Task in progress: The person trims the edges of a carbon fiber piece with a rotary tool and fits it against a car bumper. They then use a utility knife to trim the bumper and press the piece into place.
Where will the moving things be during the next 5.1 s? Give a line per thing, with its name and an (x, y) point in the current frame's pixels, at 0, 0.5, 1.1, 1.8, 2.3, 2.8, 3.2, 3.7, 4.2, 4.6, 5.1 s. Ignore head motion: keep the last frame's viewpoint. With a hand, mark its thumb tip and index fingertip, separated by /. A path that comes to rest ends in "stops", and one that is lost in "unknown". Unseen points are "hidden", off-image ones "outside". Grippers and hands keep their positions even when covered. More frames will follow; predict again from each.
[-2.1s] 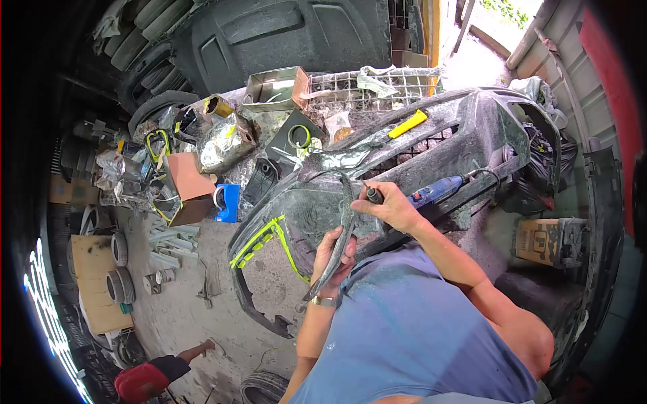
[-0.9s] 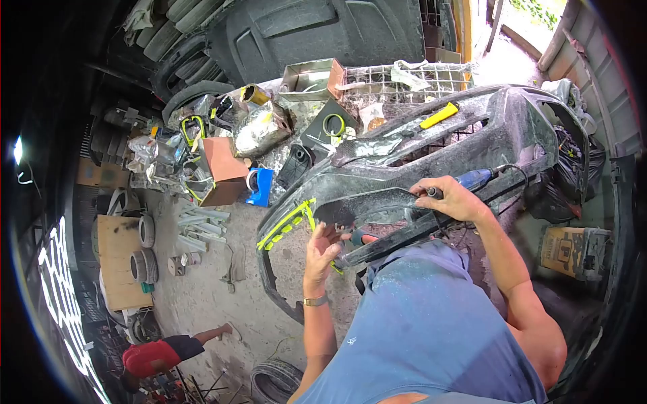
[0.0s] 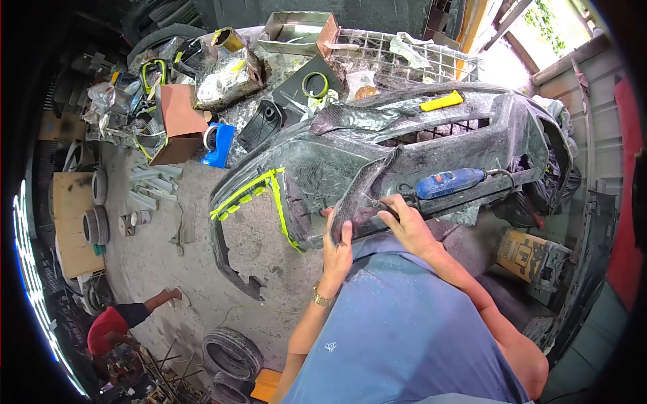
black rotary tool flex-shaft handpiece: (394, 212) (387, 190) (385, 191) (375, 198) (372, 200) (372, 198) (371, 200) (373, 198) (365, 212) stops
right hand: (380, 217)/(382, 202) (378, 194)/(381, 183) (373, 190)/(378, 181) (361, 203)/(367, 194) (361, 201)/(368, 193) (360, 202)/(364, 192) (358, 204)/(363, 193) (358, 205)/(365, 197) (355, 212)/(364, 205) (355, 212)/(363, 204) (352, 217)/(361, 208)

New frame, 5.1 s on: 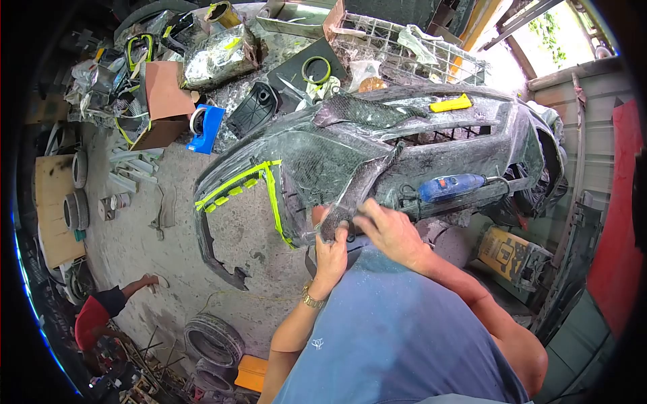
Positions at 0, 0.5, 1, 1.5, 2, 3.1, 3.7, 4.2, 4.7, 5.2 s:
black rotary tool flex-shaft handpiece: (370, 219) (374, 214) (376, 212) (382, 201) (384, 198) (386, 198) (373, 221) (402, 180) (416, 185) (416, 196)
right hand: (358, 221)/(368, 212) (364, 214)/(373, 206) (363, 216)/(372, 208) (371, 201)/(379, 193) (373, 197)/(380, 188) (374, 201)/(381, 191) (363, 226)/(370, 214) (392, 179)/(399, 174) (409, 186)/(412, 179) (409, 199)/(411, 190)

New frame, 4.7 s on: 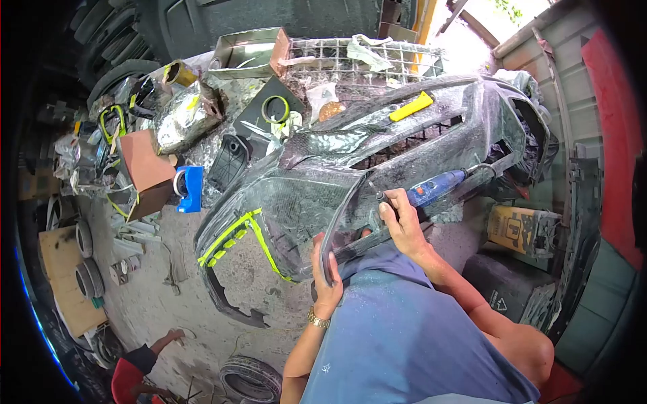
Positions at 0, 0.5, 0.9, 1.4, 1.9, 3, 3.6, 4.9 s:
black rotary tool flex-shaft handpiece: (389, 203) (392, 213) (387, 215) (373, 213) (378, 217) (377, 225) (384, 209) (374, 227)
right hand: (382, 206)/(384, 198) (386, 218)/(386, 209) (380, 220)/(381, 209) (362, 214)/(369, 208) (367, 218)/(373, 210) (369, 228)/(376, 220) (373, 209)/(383, 207) (364, 229)/(369, 219)

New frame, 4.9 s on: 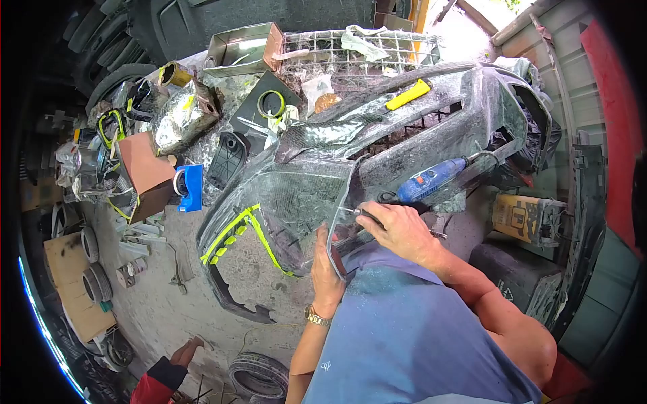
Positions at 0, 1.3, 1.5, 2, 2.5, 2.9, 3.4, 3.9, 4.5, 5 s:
curved carbon fiber trim piece: (340, 210) (328, 213) (329, 213) (330, 211) (346, 240) (340, 230) (329, 224) (323, 220) (341, 213) (348, 216)
black rotary tool flex-shaft handpiece: (372, 218) (358, 199) (359, 200) (384, 190) (410, 208) (414, 200) (433, 228) (387, 254) (396, 233) (394, 241)
left hand: (335, 251)/(324, 228) (329, 247)/(333, 240) (329, 248)/(333, 242) (326, 252)/(329, 235) (327, 263)/(321, 248) (308, 285)/(310, 257) (342, 229)/(335, 224) (330, 225)/(323, 206) (337, 208)/(342, 199) (346, 209)/(337, 196)
right hand: (362, 221)/(367, 210) (346, 201)/(356, 193) (345, 204)/(355, 195) (376, 195)/(381, 186) (379, 212)/(376, 203) (390, 201)/(395, 199) (412, 226)/(404, 213) (386, 254)/(347, 246) (385, 240)/(387, 228) (384, 246)/(388, 237)

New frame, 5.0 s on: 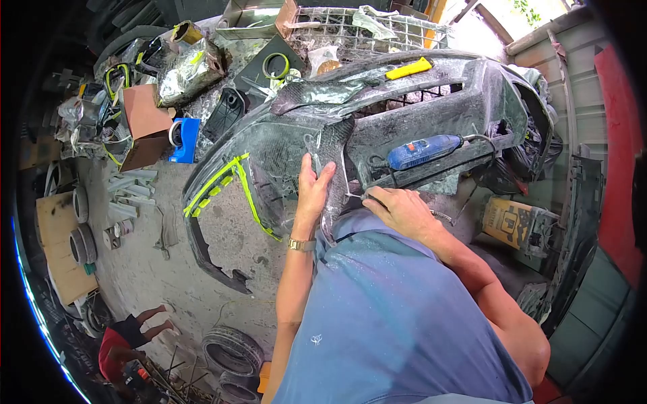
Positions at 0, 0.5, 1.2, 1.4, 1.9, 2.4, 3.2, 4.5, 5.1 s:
curved carbon fiber trim piece: (335, 172) (335, 172) (337, 173) (337, 173) (336, 172) (317, 167) (306, 176) (292, 173) (294, 172)
black rotary tool flex-shaft handpiece: (379, 202) (376, 209) (377, 207) (377, 206) (376, 205) (397, 190) (387, 192) (365, 219) (370, 190)
left hand: (333, 163)/(326, 151) (333, 163)/(326, 151) (334, 163)/(327, 152) (334, 163)/(327, 153) (335, 166)/(326, 151) (308, 161)/(325, 151) (295, 172)/(300, 155) (273, 172)/(262, 159) (276, 171)/(261, 158)
right hand: (368, 204)/(373, 197) (365, 209)/(370, 201) (365, 210)/(371, 203) (366, 208)/(371, 201) (363, 209)/(369, 201) (385, 192)/(381, 186) (375, 198)/(375, 190) (351, 226)/(355, 216) (355, 194)/(355, 182)

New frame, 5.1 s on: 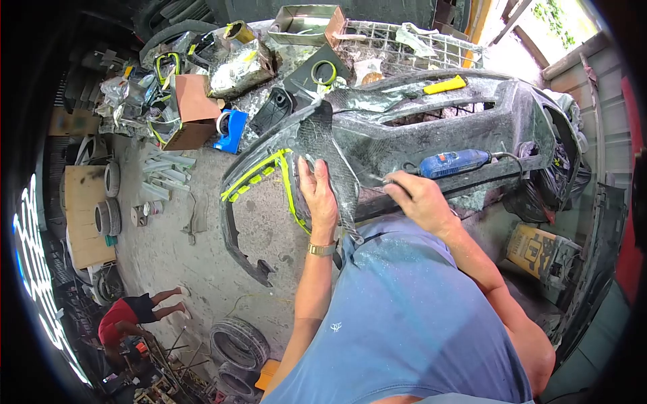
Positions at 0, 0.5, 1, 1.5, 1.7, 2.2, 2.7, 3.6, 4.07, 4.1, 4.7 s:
curved carbon fiber trim piece: (334, 167) (341, 163) (356, 169) (359, 182) (370, 165) (388, 146) (419, 57) (428, 87) (423, 87) stops
black rotary tool flex-shaft handpiece: (400, 188) (402, 210) (407, 213) (418, 209) (427, 201) (457, 191) (482, 197) (476, 221) (402, 201) (402, 203) (362, 200)
left hand: (318, 162)/(306, 152) (339, 169)/(311, 159) (324, 171)/(339, 180) (326, 176)/(330, 183) (367, 164)/(364, 164) (385, 144)/(376, 135) (411, 54)/(414, 33) (420, 74)/(414, 70) (413, 223)/(413, 208) (410, 218)/(411, 208) (376, 215)/(379, 214)
right hand: (387, 190)/(388, 180) (381, 217)/(380, 210) (389, 225)/(394, 216) (404, 220)/(406, 212) (410, 210)/(410, 203) (437, 189)/(438, 190) (462, 193)/(462, 193) (454, 215)/(458, 221) (411, 197)/(407, 170) (405, 197)/(402, 165) (445, 179)/(441, 156)

